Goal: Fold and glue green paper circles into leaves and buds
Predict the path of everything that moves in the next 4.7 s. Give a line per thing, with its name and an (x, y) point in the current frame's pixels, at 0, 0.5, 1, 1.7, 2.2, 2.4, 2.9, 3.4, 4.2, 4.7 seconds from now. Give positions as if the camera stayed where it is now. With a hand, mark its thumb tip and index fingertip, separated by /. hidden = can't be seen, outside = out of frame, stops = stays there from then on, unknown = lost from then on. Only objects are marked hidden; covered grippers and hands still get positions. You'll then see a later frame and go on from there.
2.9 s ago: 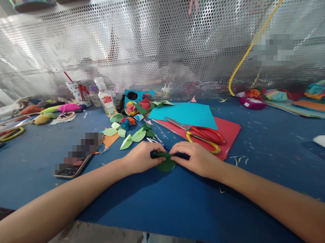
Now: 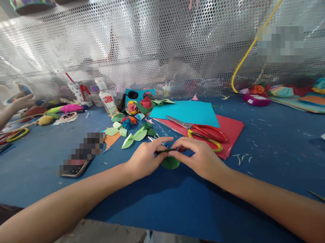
dark green paper circle: (170, 159) (171, 162) (173, 160) (173, 161) (170, 155) (169, 152) (169, 153) (171, 152) (173, 152) (173, 157)
left hand: (168, 153)/(173, 140) (171, 156)/(176, 149) (170, 152)/(178, 152) (170, 158)/(174, 156) (170, 148)/(171, 155) (168, 144)/(170, 151) (170, 148)/(166, 148) (174, 154)/(173, 147) (170, 147)/(172, 148) (170, 150)/(169, 152)
right hand: (172, 152)/(173, 151) (172, 153)/(175, 157) (175, 150)/(178, 156) (175, 152)/(178, 156) (178, 145)/(174, 151) (177, 144)/(172, 145) (171, 154)/(171, 151) (172, 152)/(177, 158) (174, 148)/(171, 150) (173, 152)/(172, 155)

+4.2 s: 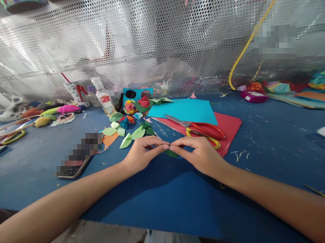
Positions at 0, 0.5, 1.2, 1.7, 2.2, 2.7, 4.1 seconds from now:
left hand: (168, 146)/(170, 147) (168, 149)/(167, 151) (168, 146)/(167, 149) (168, 148)/(168, 150) (170, 153)/(171, 155) (170, 154)/(170, 157) (169, 149)/(172, 154)
right hand: (172, 147)/(168, 149) (170, 150)/(170, 154) (169, 154)/(170, 159) (168, 157)/(174, 162) (170, 159)/(172, 163) (170, 160)/(173, 164) (171, 151)/(173, 161)

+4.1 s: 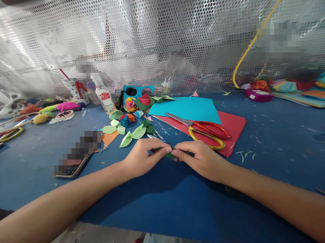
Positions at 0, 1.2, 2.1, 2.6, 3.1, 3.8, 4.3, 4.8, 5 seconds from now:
dark green paper circle: (170, 153) (170, 143) (168, 154) (168, 155) (168, 156) stops
left hand: (171, 149)/(174, 154) (165, 140)/(166, 134) (169, 148)/(175, 147) (169, 151)/(176, 148) (169, 152)/(176, 150) (169, 153)/(177, 150) stops
right hand: (173, 150)/(175, 161) (176, 146)/(171, 145) (173, 159)/(176, 165) (172, 161)/(174, 166) (173, 163)/(172, 167) (173, 164)/(174, 167) (173, 166)/(174, 169) stops

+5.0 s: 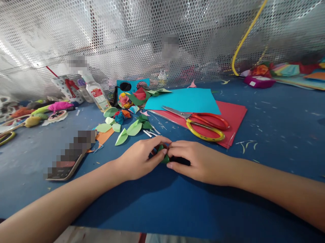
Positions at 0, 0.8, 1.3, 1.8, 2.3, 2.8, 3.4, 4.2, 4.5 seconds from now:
dark green paper circle: (165, 155) (164, 153) (164, 146) (166, 150) (168, 152) (166, 151) (165, 154) stops
left hand: (166, 151)/(173, 145) (167, 146)/(171, 146) (167, 149)/(168, 146) (166, 148)/(171, 148) (164, 146)/(166, 154) (162, 143)/(162, 155) (164, 149)/(170, 152) (166, 155)/(176, 153) (167, 156)/(175, 153)
right hand: (171, 165)/(171, 166) (171, 159)/(169, 162) (173, 151)/(170, 154) (172, 150)/(173, 157) (172, 150)/(173, 158) (171, 150)/(172, 156) (170, 154)/(172, 160) (172, 158)/(167, 160) (171, 157)/(169, 161)

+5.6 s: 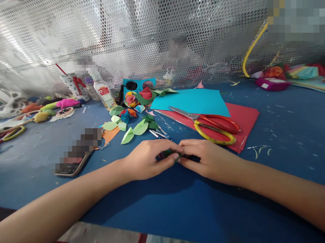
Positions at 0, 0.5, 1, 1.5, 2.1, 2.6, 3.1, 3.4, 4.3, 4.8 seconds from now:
dark green paper circle: (176, 155) (176, 155) (174, 158) (173, 153) (174, 154) (177, 148) (172, 160) (178, 153) (168, 140) (163, 133)
left hand: (176, 157)/(184, 153) (175, 157)/(185, 154) (176, 162)/(185, 155) (180, 160)/(182, 150) (176, 155)/(180, 154) (174, 146)/(178, 142) (174, 146)/(179, 142) (175, 145)/(176, 140) (170, 141)/(173, 141) (160, 138)/(167, 130)
right hand: (180, 158)/(178, 163) (181, 158)/(177, 163) (180, 160)/(174, 161) (181, 153)/(186, 162) (179, 154)/(184, 162) (182, 147)/(192, 158) (179, 148)/(181, 155) (179, 148)/(179, 154) (183, 145)/(177, 147) (179, 150)/(173, 143)

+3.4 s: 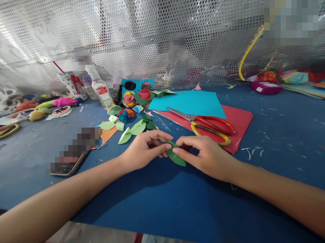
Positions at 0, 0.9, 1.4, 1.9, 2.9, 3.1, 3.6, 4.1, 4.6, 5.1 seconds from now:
dark green paper circle: (175, 154) (165, 141) (160, 134) (162, 133) (167, 160) (167, 157) (169, 154) (168, 150) (164, 155) (166, 146)
left hand: (171, 146)/(173, 141) (167, 142)/(170, 142) (157, 139)/(164, 130) (157, 130)/(162, 129) (174, 177)/(178, 153) (173, 167)/(177, 153) (173, 159)/(175, 148) (174, 162)/(175, 147) (171, 163)/(173, 151) (174, 152)/(173, 138)
right hand: (175, 149)/(175, 154) (179, 146)/(173, 148) (176, 151)/(170, 144) (176, 146)/(170, 142) (175, 147)/(178, 155) (175, 147)/(177, 154) (174, 148)/(175, 152) (174, 150)/(176, 152) (175, 154)/(176, 157) (174, 150)/(172, 149)

